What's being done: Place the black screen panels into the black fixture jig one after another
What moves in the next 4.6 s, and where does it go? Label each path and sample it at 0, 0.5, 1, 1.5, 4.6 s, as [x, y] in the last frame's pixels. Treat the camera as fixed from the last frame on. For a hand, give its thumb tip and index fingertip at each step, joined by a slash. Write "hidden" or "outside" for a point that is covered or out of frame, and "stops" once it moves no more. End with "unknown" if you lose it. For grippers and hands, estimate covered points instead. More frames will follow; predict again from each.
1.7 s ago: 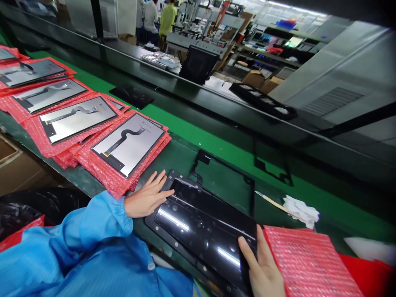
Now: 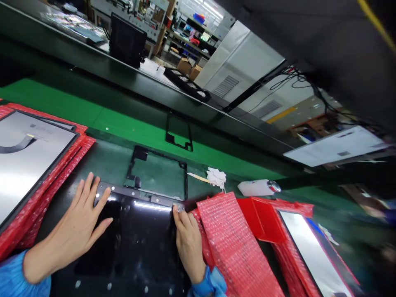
black glossy screen panel: [133, 239] [134, 239] [135, 232] [132, 238] [107, 132]
thin black plastic frame: [179, 132] [179, 132] [179, 132] [179, 132] [170, 105]
left hand: [111, 215]/[110, 189] [86, 257]/[98, 217] [88, 251]/[101, 216] [81, 260]/[94, 221] [156, 135]/[149, 124]
right hand: [182, 223]/[175, 204] [177, 274]/[185, 234] [171, 264]/[185, 231] [185, 261]/[185, 237] [180, 269]/[177, 259]

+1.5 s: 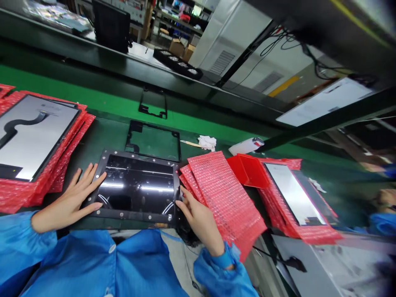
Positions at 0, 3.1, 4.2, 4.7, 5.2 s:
black glossy screen panel: [137, 186] [105, 99] stops
thin black plastic frame: [153, 102] [156, 79] [113, 83] [111, 77] [113, 74]
left hand: [101, 201]/[106, 175] [148, 106]/[141, 98] [93, 153]/[81, 132] [89, 159]/[73, 137] [82, 163]/[67, 140]
right hand: [181, 197]/[181, 186] [177, 203]/[174, 196] [145, 153]/[130, 142] unknown

